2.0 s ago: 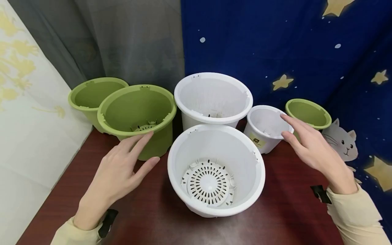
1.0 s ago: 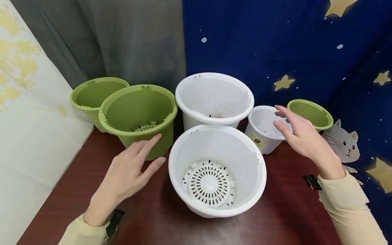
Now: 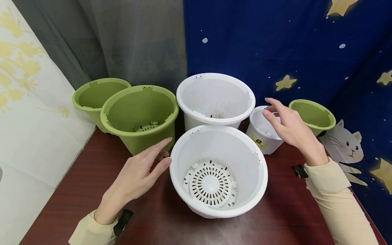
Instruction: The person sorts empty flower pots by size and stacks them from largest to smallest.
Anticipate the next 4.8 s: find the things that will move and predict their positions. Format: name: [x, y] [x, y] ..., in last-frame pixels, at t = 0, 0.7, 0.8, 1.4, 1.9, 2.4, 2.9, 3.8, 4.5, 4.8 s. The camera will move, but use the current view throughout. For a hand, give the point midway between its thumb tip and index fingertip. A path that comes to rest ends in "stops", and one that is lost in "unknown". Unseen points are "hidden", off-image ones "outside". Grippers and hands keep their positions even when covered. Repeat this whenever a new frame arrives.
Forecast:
white plastic flower pot with slotted base: [219, 171] [219, 171] [219, 171] [219, 171] [219, 171] [219, 171] [220, 171] [218, 171] [210, 176] [207, 176]
left hand: [167, 150] [170, 150] [170, 150] [174, 148] [176, 150] [178, 149] [178, 149] [175, 149] [168, 149] [165, 148]
right hand: [261, 105] [255, 102] [254, 102] [253, 100] [252, 96] [246, 97] [245, 99] [247, 101] stops

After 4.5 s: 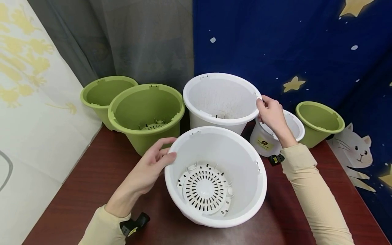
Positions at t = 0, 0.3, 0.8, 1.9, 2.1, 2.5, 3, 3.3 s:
white plastic flower pot with slotted base: [216, 176] [213, 176] [211, 173] [207, 152] [206, 148] [203, 142] [203, 136] [203, 131]
left hand: [174, 148] [171, 147] [167, 142] [158, 119] [157, 115] [153, 107] [150, 98] [147, 93]

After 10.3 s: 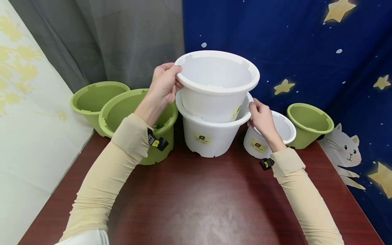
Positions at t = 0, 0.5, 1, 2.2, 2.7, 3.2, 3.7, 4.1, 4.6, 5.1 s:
white plastic flower pot with slotted base: [216, 86] [216, 89] [215, 92] [214, 99] [215, 100] stops
left hand: [177, 64] [177, 69] [179, 75] [181, 84] [181, 87] [180, 88] [174, 94] [172, 98] [173, 100] [176, 95]

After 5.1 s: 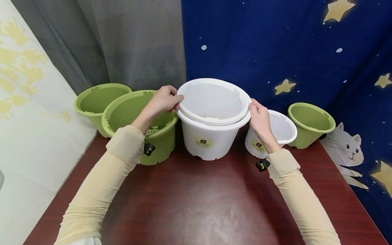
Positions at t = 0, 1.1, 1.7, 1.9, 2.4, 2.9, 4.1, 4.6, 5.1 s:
left hand: [177, 96] [163, 78] [152, 78] [148, 77] [133, 78] [127, 84] [111, 94] [103, 101] [98, 108]

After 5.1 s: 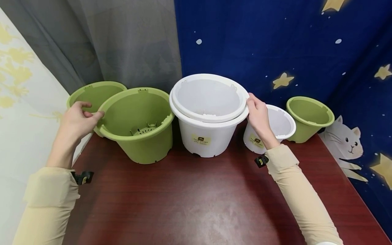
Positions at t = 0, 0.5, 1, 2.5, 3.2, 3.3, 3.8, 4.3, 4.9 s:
large green plastic flower pot: [137, 124] [137, 124] [137, 124] [133, 128] [129, 128] [128, 127] [124, 119] [120, 113] [117, 109]
left hand: [91, 107] [97, 113] [98, 115] [93, 119] [88, 120] [86, 120] [77, 116] [69, 112] [63, 107]

